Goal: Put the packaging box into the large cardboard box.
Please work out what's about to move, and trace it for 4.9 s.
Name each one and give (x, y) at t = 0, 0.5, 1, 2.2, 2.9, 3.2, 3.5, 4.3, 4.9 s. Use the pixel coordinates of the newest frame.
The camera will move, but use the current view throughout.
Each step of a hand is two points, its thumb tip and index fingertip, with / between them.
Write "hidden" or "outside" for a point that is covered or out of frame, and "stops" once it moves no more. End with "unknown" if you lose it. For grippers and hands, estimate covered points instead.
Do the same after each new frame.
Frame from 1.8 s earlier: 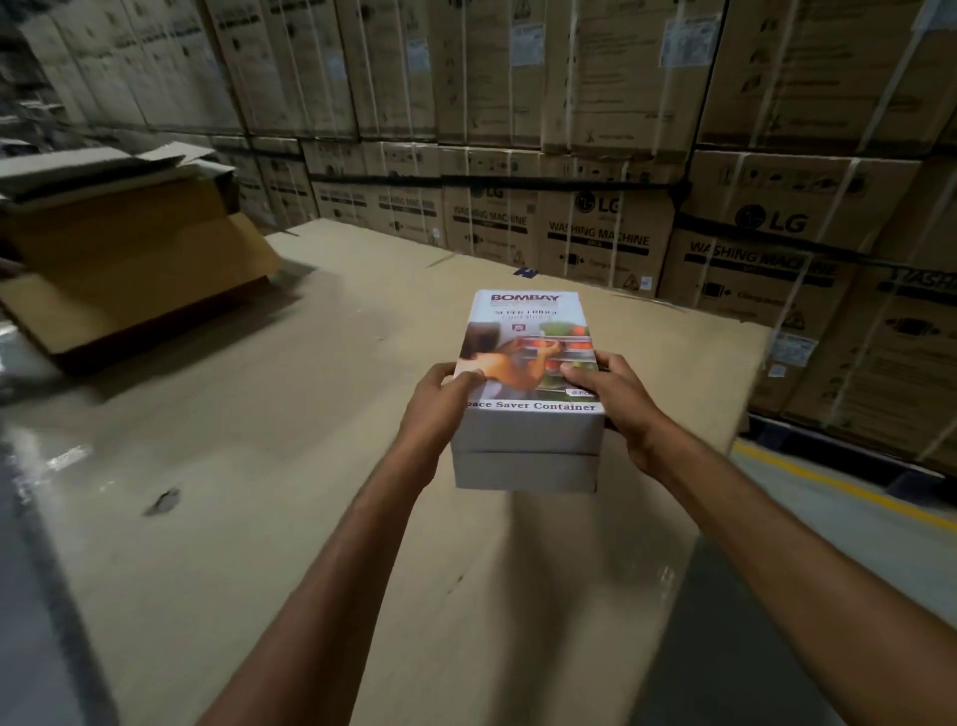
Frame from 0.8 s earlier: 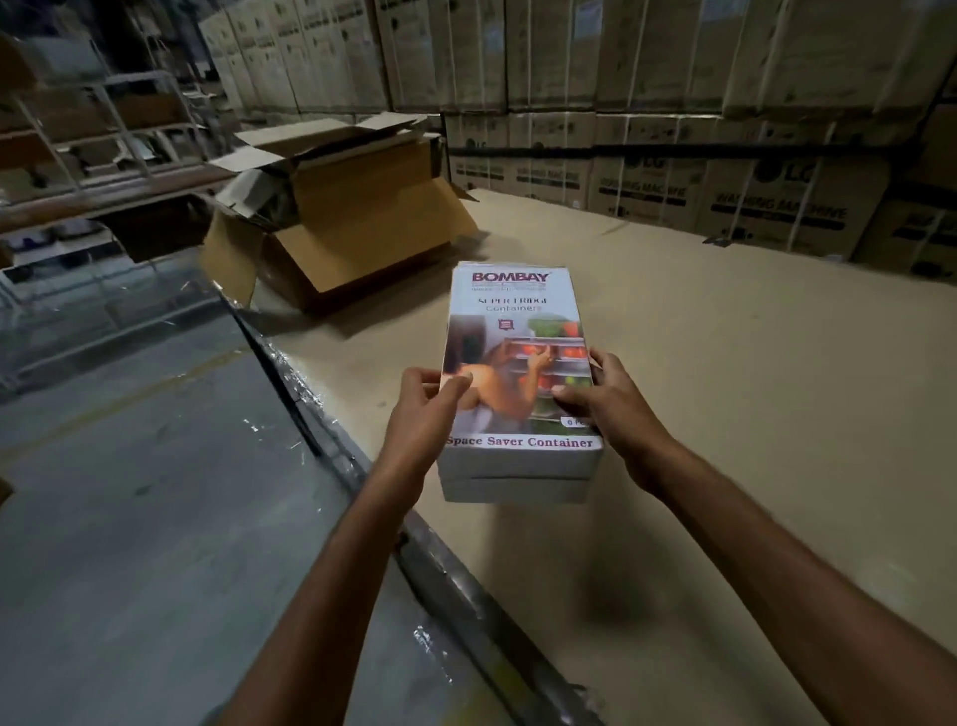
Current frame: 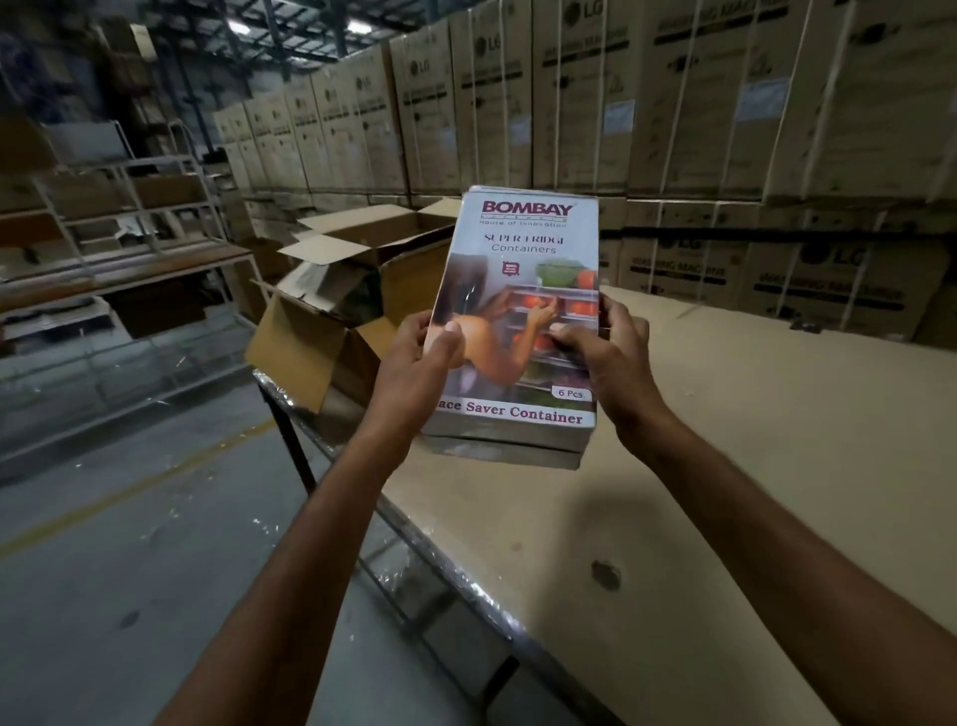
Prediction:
white Bombay container packaging box: (514, 325) (404, 217) (323, 136) (386, 188) (398, 230) (396, 249) (394, 250) (376, 218) (380, 232)
left hand: (451, 321)/(448, 312) (346, 202)/(353, 201) (278, 124)/(286, 129) (371, 207)/(377, 194) (382, 226)/(392, 205) (382, 239)/(396, 224) (379, 240)/(390, 226) (358, 213)/(372, 219) (374, 232)/(386, 235)
right hand: (558, 323)/(577, 302) (426, 204)/(453, 196) (337, 119)/(371, 113) (388, 199)/(399, 182) (403, 238)/(426, 219) (406, 242)/(424, 224) (411, 240)/(421, 227) (383, 236)/(389, 221) (377, 230)/(381, 235)

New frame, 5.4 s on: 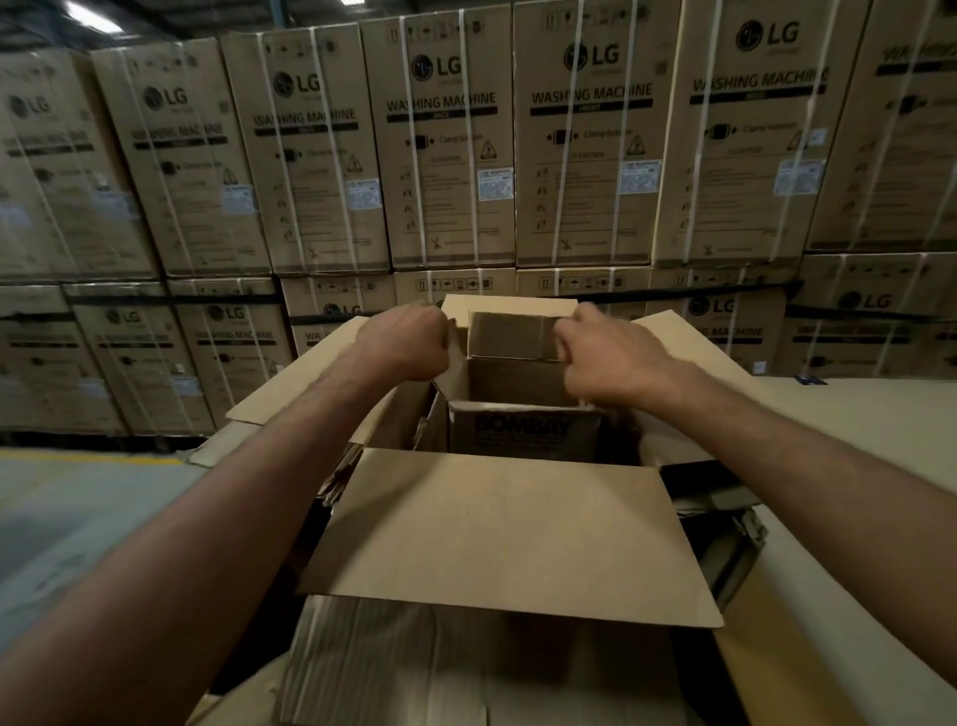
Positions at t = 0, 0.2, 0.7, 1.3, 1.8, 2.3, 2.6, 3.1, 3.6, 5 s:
large open cardboard box with green print: (511, 479) (511, 479) (511, 479) (511, 479) (511, 479) (511, 479) (511, 479) (511, 479) (506, 498) (492, 556)
left hand: (439, 350)/(446, 344) (429, 376)/(441, 361) (458, 366)/(459, 353) (440, 361)/(429, 352) (472, 402)/(458, 401) (486, 385)/(473, 380) (500, 396)/(482, 391) (490, 392)/(475, 382) (476, 564)/(450, 475) (345, 640)/(249, 590)
right hand: (566, 371)/(561, 355) (624, 370)/(611, 364) (600, 364)/(561, 349) (535, 389)/(557, 384) (553, 409)/(551, 402) (539, 389)/(539, 387) (524, 387)/(534, 401) (548, 411)/(553, 383) (552, 569)/(556, 485) (627, 669)/(733, 616)

